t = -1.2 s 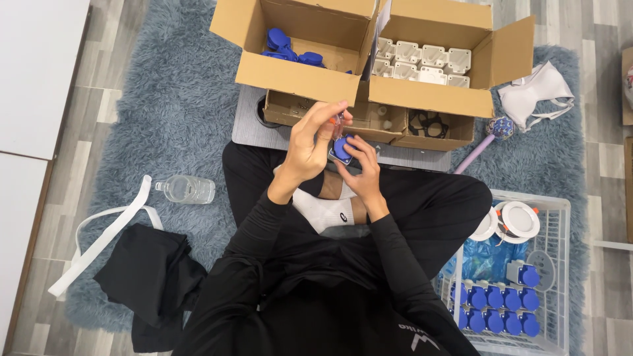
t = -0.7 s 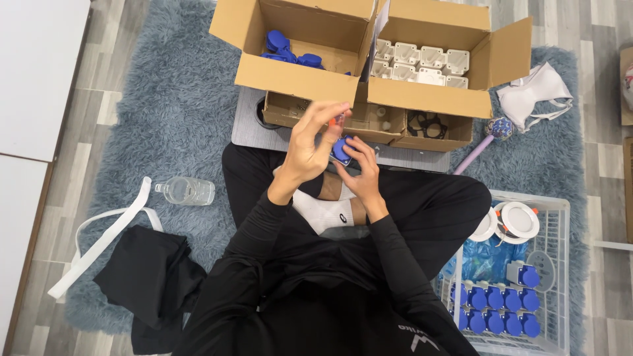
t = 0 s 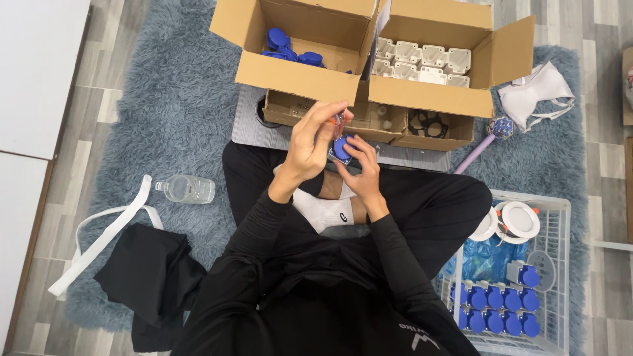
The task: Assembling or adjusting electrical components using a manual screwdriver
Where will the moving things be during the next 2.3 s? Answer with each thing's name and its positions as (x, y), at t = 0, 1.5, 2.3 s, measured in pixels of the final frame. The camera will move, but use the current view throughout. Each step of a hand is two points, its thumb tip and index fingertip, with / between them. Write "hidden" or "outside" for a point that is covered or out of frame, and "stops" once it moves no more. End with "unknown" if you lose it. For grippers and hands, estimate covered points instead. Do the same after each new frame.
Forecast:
screwdriver with orange and clear handle: (338, 122) (338, 123) (339, 138)
left hand: (332, 123)/(349, 104) (337, 123)/(350, 103) (347, 155)/(345, 108)

